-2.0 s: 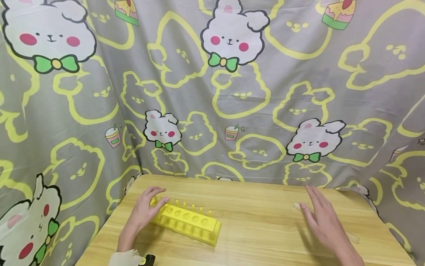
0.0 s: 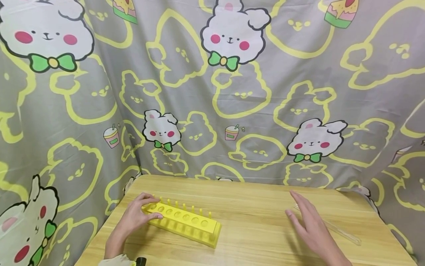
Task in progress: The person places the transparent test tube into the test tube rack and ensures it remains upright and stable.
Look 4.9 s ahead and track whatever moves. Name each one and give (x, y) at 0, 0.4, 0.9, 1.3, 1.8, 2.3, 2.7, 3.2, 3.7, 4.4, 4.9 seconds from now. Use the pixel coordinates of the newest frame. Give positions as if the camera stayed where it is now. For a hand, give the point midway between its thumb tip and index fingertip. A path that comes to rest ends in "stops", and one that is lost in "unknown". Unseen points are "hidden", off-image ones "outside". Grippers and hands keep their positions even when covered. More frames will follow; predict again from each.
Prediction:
right hand: (290, 202) (285, 203) (279, 205) (274, 207) (264, 212) (257, 216) (253, 219) (246, 222) (237, 224) (221, 222) (212, 224)

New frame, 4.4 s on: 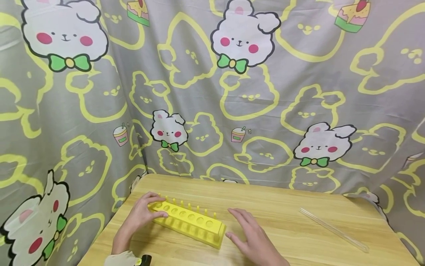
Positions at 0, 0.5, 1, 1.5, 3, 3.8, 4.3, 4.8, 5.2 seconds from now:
yellow test tube rack: (186, 221) (186, 221) (186, 221) (186, 220) (186, 220) (188, 219) (190, 219) (194, 219) (197, 218)
right hand: (227, 222) (217, 225) (209, 226) (205, 225) (204, 226) (208, 226) (211, 224) (216, 223) (220, 222)

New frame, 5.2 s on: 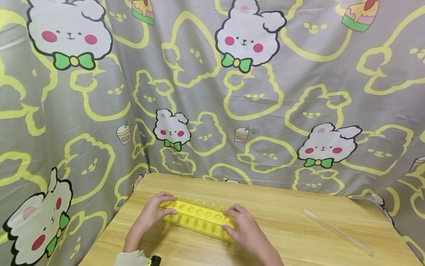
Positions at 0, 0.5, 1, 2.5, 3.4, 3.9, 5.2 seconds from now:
yellow test tube rack: (199, 218) (204, 218) (207, 217) (228, 215) (237, 214) (241, 213) (247, 206)
left hand: (177, 207) (180, 207) (182, 207) (199, 207) (210, 206) (214, 205) (221, 198)
right hand: (223, 222) (228, 221) (233, 219) (254, 218) (266, 217) (271, 216) (276, 206)

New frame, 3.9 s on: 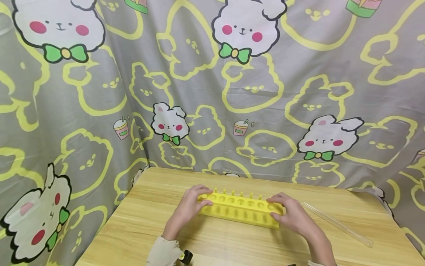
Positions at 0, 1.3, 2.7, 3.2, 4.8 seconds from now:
yellow test tube rack: (240, 207) (246, 200) (246, 197) (246, 197) hidden
left hand: (213, 199) (220, 192) stops
right hand: (270, 210) (275, 200) (275, 196) (278, 196) (308, 198)

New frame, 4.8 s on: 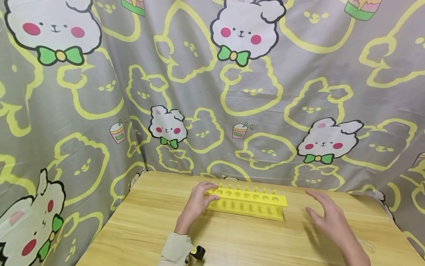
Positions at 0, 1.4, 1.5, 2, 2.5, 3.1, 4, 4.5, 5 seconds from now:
transparent test tube: (339, 228) (339, 228) (339, 228) (339, 228) (339, 228) (339, 228) (340, 229) (339, 225) (337, 218)
right hand: (308, 202) (318, 212) (319, 213) (320, 215) (321, 218) (324, 220) (326, 219) (329, 214) (329, 207)

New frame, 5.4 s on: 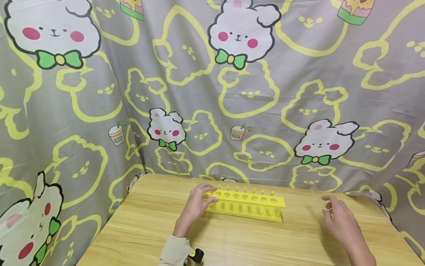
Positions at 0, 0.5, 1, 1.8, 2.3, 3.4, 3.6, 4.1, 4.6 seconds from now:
transparent test tube: (332, 214) (330, 210) (327, 207) (324, 202) (324, 198) (323, 194) (322, 192) (318, 189) (315, 187)
right hand: (326, 204) (326, 201) (326, 198) (325, 192) (327, 189) (327, 188) (326, 186) (322, 182) (318, 181)

